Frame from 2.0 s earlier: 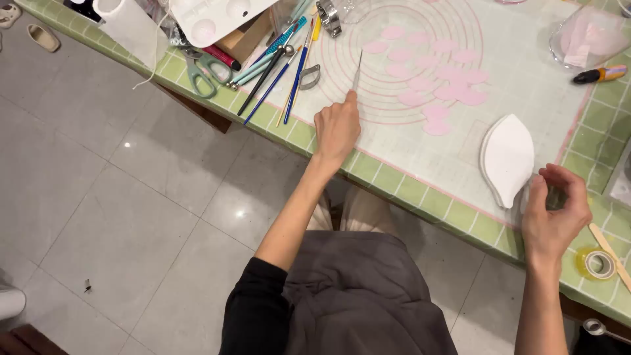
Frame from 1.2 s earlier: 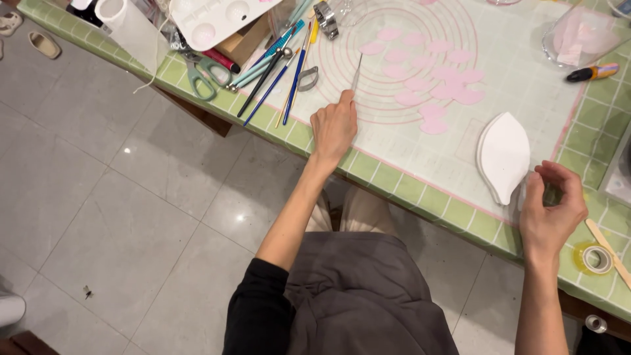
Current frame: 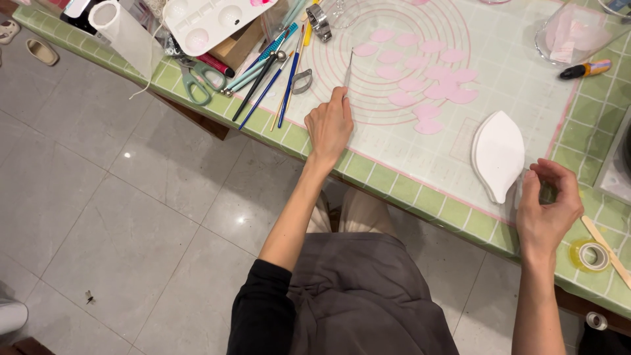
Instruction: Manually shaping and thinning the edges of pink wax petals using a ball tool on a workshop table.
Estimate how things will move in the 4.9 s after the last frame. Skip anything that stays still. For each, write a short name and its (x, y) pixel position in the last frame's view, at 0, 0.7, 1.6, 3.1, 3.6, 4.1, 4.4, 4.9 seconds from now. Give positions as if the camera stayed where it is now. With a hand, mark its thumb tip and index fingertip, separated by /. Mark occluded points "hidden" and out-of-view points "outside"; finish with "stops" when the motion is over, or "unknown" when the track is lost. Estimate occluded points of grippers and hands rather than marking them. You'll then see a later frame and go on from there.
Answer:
slim metal craft knife: (348, 75) (353, 72) (302, 83) (312, 67) stops
pink wax petal: (365, 49) (368, 48) (362, 49) (477, 137) (501, 172) (518, 157) (505, 166) (506, 167)
white leaf-shaped veiner mold half: (499, 155) (499, 155) (499, 155) (551, 130) (552, 127) (546, 132) (544, 136) (539, 138)
left hand: (346, 99)/(344, 92) (349, 95)/(348, 86) (339, 45)/(333, 48) (466, 133)/(471, 120) (485, 187)/(502, 173) (510, 161)/(518, 157) (496, 180)/(496, 177) (509, 187)/(500, 183)
right hand: (534, 176)/(538, 168) (534, 175)/(540, 166) (526, 174)/(534, 168) (604, 124)/(579, 136) (606, 126)/(583, 131) (596, 131)/(576, 133) (593, 134)/(574, 136) (582, 140)/(568, 142)

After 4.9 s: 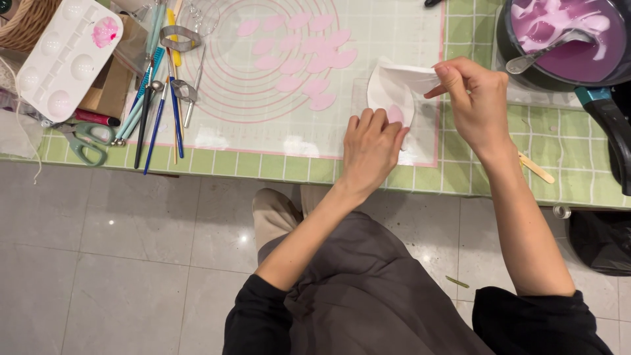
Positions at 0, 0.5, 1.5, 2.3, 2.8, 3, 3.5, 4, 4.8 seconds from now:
white leaf-shaped veiner mold half: (409, 77) (399, 85) (391, 101) (387, 99) (388, 100) (386, 98) stops
white leaf-shaped veiner mold half: (389, 101) (389, 101) hidden hidden hidden hidden hidden (388, 131) (393, 124)
left hand: (405, 132)/(397, 131) (401, 134)/(395, 116) (374, 109)/(368, 84) (399, 153)/(405, 137) (406, 144)/(401, 133) (393, 154)/(396, 127) (384, 134)/(396, 121) (386, 144)/(386, 115) (371, 127)/(380, 115)
right hand: (440, 65)/(434, 71) (431, 83)/(426, 85) (396, 153)/(404, 129) (421, 142)/(410, 132) (413, 140)/(407, 126) (414, 134)/(407, 125) (413, 134)/(411, 119) (410, 127)/(402, 116) (416, 122)/(403, 109)

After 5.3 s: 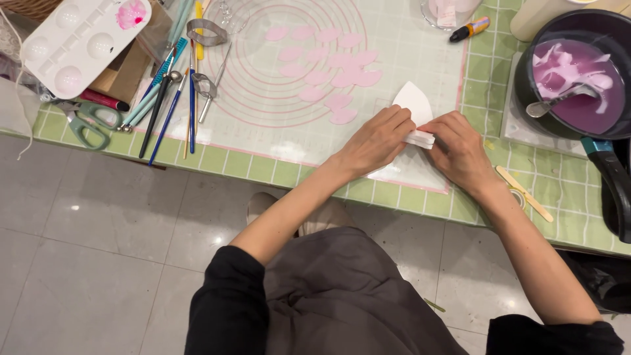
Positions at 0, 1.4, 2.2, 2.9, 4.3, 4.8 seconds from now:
white leaf-shaped veiner mold half: (413, 111) (413, 112) (414, 114) (413, 112) (426, 108) (421, 116)
left hand: (400, 145)/(411, 130) (404, 149)/(408, 129) (413, 148)/(413, 134) (414, 150)/(420, 137) (426, 107)/(415, 112) (428, 173)/(427, 144)
right hand: (433, 145)/(424, 128) (424, 146)/(416, 129) (429, 143)/(428, 129) (427, 148)/(427, 132) (430, 162)/(417, 160) (433, 163)/(418, 162)

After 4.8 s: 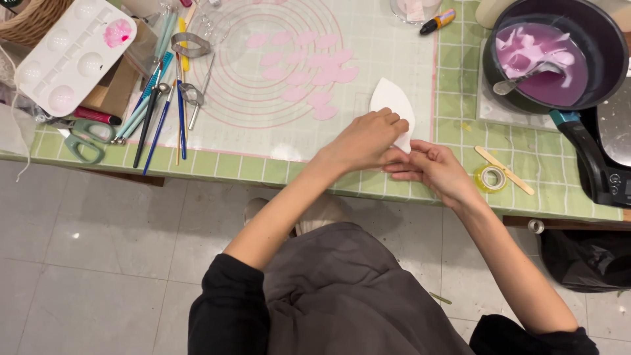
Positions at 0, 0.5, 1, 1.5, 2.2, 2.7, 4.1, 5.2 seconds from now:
pink wax petal: (394, 130) (396, 127) (398, 125) (400, 123) (393, 98) (388, 98) (392, 111) (395, 112)
white leaf-shaped veiner mold half: (391, 106) (392, 96) (398, 107) (400, 94) (389, 89) (386, 88) (391, 90) (395, 90)
white leaf-shaped veiner mold half: (400, 140) (394, 121) (406, 137) (400, 118) (392, 102) (389, 102) (393, 112) (396, 113)
left hand: (404, 160)/(401, 132) (379, 88)/(378, 99) (404, 130)/(398, 126) (389, 97)/(389, 76) (391, 116)/(383, 103) (379, 104)/(374, 99) (387, 121)/(388, 111) (386, 122)/(381, 115)
right hand: (408, 151)/(395, 151) (409, 148)/(401, 147) (415, 144)/(406, 145) (413, 141)/(405, 141) (394, 116)/(390, 110) (388, 116)/(383, 110) (394, 133)/(389, 121) (395, 134)/(389, 128)

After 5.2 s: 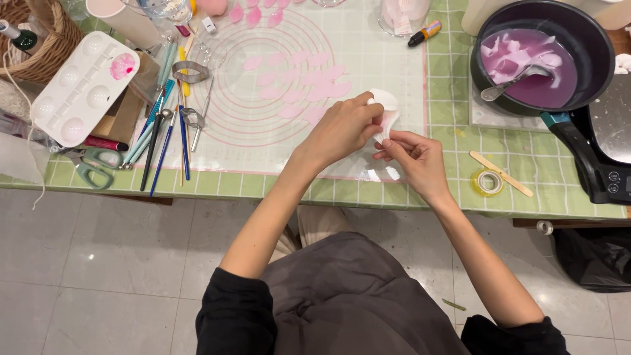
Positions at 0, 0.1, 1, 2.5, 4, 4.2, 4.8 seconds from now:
pink wax petal: (385, 120) (386, 120) (390, 130) (426, 157) (485, 51) (536, 82) hidden
white leaf-shaped veiner mold half: (383, 100) (383, 99) (363, 87) (414, 114) (414, 114) (414, 114) (408, 122)
white leaf-shaped veiner mold half: (387, 121) (388, 121) (387, 121) (430, 155) (425, 153) (431, 160) (436, 157)
left hand: (377, 130)/(372, 124) (377, 129)/(373, 124) (353, 86)/(357, 75) (423, 163)/(428, 148) (490, 52)/(483, 44) (547, 70)/(545, 58) (412, 104)/(397, 92)
right hand: (387, 142)/(381, 136) (387, 143)/(382, 137) (399, 148)/(391, 130) (436, 176)/(431, 168) (447, 183)/(440, 175) (448, 185)/(439, 179) (459, 181)/(452, 161)

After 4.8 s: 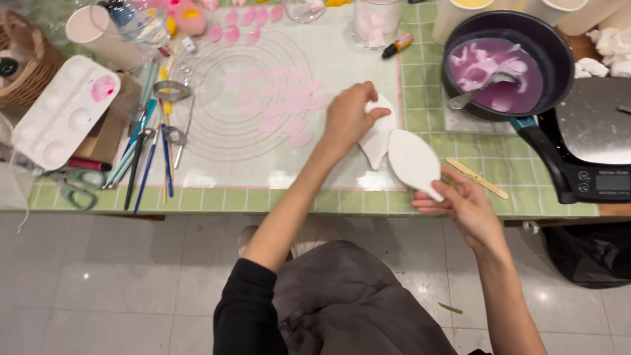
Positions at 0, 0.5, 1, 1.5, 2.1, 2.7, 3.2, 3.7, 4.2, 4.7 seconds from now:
slim metal craft knife: (184, 133) (184, 133) (184, 133) (184, 133) (184, 133) (184, 133) (193, 137) (212, 111) (216, 111) (218, 107)
white leaf-shaped veiner mold half: (379, 130) (357, 131) hidden hidden (245, 175) stops
white leaf-shaped veiner mold half: (414, 162) (423, 141) (351, 147) (347, 153) stops
left hand: (386, 112)/(371, 101) (355, 112)/(359, 80) (213, 164)/(207, 132) (251, 157)/(234, 138) (142, 140)/(140, 147) (168, 157)/(162, 159) (190, 144)/(194, 136) (208, 140)/(202, 130) (209, 141)/(207, 130) (211, 143)/(211, 135)
right hand: (436, 184)/(429, 165) (430, 171)/(436, 143) (356, 172)/(358, 149) (351, 185)/(358, 154) (370, 134)/(378, 136) (364, 140)/(372, 139) stops

